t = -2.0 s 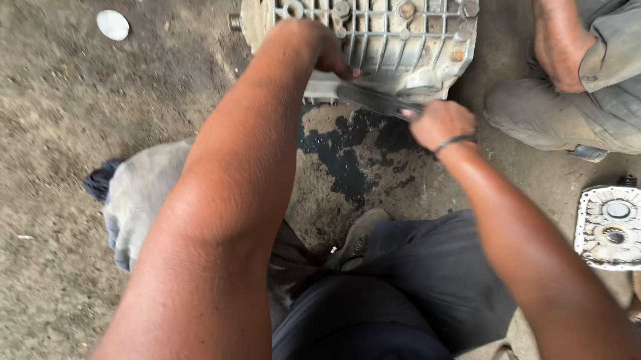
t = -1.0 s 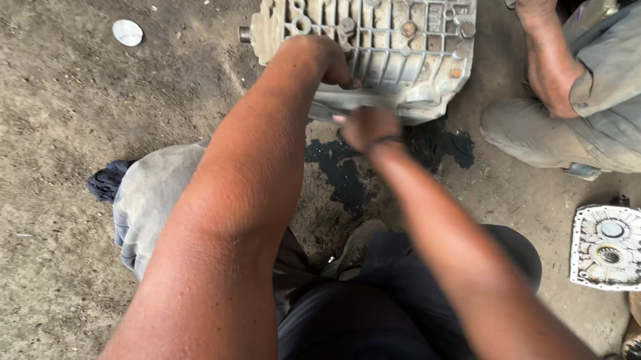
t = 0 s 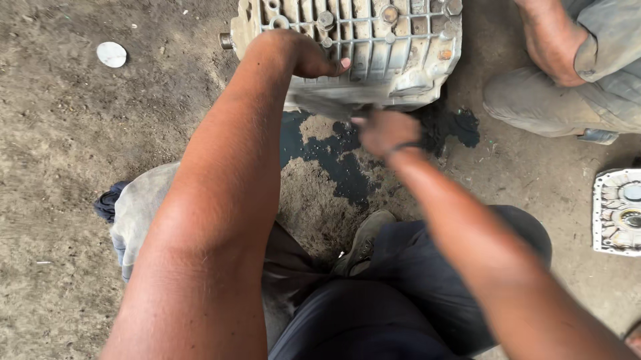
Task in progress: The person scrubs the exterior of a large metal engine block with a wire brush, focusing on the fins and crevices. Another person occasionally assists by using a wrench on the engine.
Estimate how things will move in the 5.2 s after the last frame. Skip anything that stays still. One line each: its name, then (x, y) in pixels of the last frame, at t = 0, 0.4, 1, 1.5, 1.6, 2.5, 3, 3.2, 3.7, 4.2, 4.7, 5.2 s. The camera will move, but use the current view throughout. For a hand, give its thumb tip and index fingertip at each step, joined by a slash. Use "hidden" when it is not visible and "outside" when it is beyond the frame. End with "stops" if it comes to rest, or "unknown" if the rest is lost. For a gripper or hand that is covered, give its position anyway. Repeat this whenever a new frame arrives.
black-handled wire brush: (339, 110) (405, 107) (385, 108) (342, 105) (367, 110) (368, 113) (380, 112) (316, 113) (359, 111) (366, 114) (367, 120) (361, 121)
left hand: (350, 70)/(322, 65) (353, 65)/(320, 61) (352, 78)/(317, 64) (352, 84)/(317, 65) (350, 85)/(314, 65) (344, 90)/(310, 69) (347, 82)/(310, 64) (347, 82)/(313, 61) (348, 92)/(314, 69) (339, 96)/(307, 80) (336, 104)/(301, 74) (327, 104)/(305, 73)
right hand: (362, 117)/(376, 126) (422, 112)/(443, 125) (397, 111)/(421, 118) (359, 114)/(379, 122) (383, 117)/(405, 122) (375, 118)/(402, 121) (386, 116)/(411, 116) (331, 119)/(354, 121) (372, 122)/(392, 122) (380, 120)/(398, 118) (386, 127)/(396, 123) (381, 127)/(391, 130)

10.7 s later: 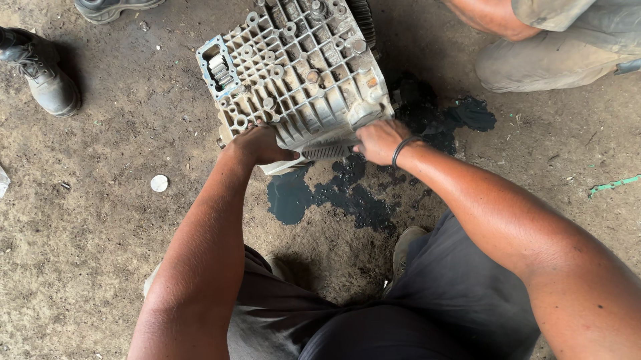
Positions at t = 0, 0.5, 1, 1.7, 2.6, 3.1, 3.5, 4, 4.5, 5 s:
black-handled wire brush: (337, 150) (393, 106) (391, 105) (358, 110) (375, 104) stops
left hand: (298, 159)/(281, 136) (298, 159)/(272, 137) (293, 158)/(265, 146) (292, 159)/(267, 131) (292, 162)/(262, 117) (291, 160)/(257, 117) (292, 160)/(258, 117) (293, 160)/(258, 117) (294, 160)/(275, 125) (297, 159)/(272, 127)
right hand: (356, 149)/(368, 148) (416, 103)/(427, 104) (413, 107)/(425, 115) (389, 115)/(408, 122) (400, 109)/(417, 119) (402, 107)/(418, 116) (401, 105)/(415, 113) (401, 105)/(414, 113) (400, 106)/(413, 113) (400, 106)/(417, 116)

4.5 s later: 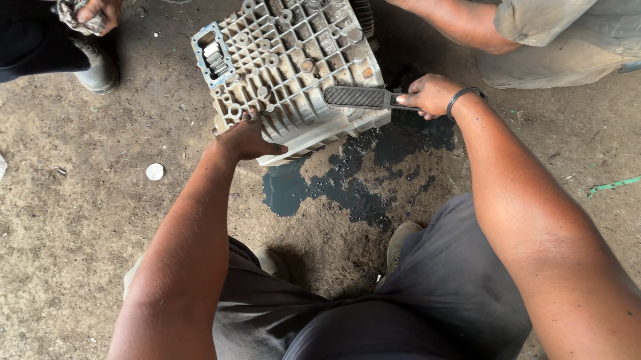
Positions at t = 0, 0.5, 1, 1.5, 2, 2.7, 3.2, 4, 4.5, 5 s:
left hand: (287, 153)/(269, 117) (291, 152)/(266, 119) (292, 152)/(255, 118) (293, 152)/(266, 135) (293, 150)/(263, 132) (291, 152)/(259, 131) stops

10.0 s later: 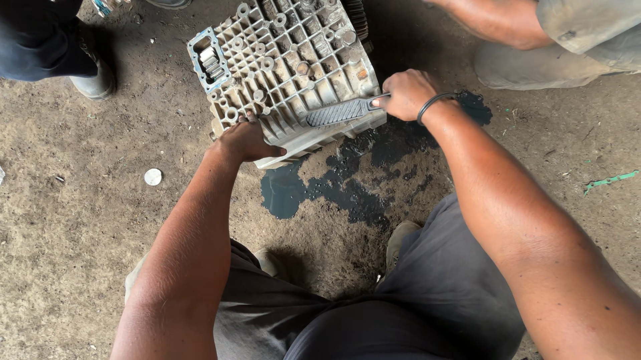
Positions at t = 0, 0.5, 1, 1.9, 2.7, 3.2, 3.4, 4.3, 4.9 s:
black-handled wire brush: (352, 109) (347, 109) (364, 100) (359, 98) (373, 98) (387, 93) (362, 99) (347, 103) (385, 81)
left hand: (285, 154)/(256, 140) (285, 153)/(255, 142) (288, 154)/(265, 127) (288, 154)/(260, 132) (286, 160)/(268, 127) (285, 157)/(254, 113) (285, 157)/(254, 111) (286, 157)/(261, 117) (288, 160)/(259, 114)
right hand: (374, 103)/(388, 99) (368, 107)/(390, 107) (384, 99)/(399, 97) (389, 94)/(414, 87) (395, 96)/(429, 87) (408, 94)/(442, 85) (386, 91)/(414, 82) (374, 96)/(403, 90) (400, 80)/(432, 82)

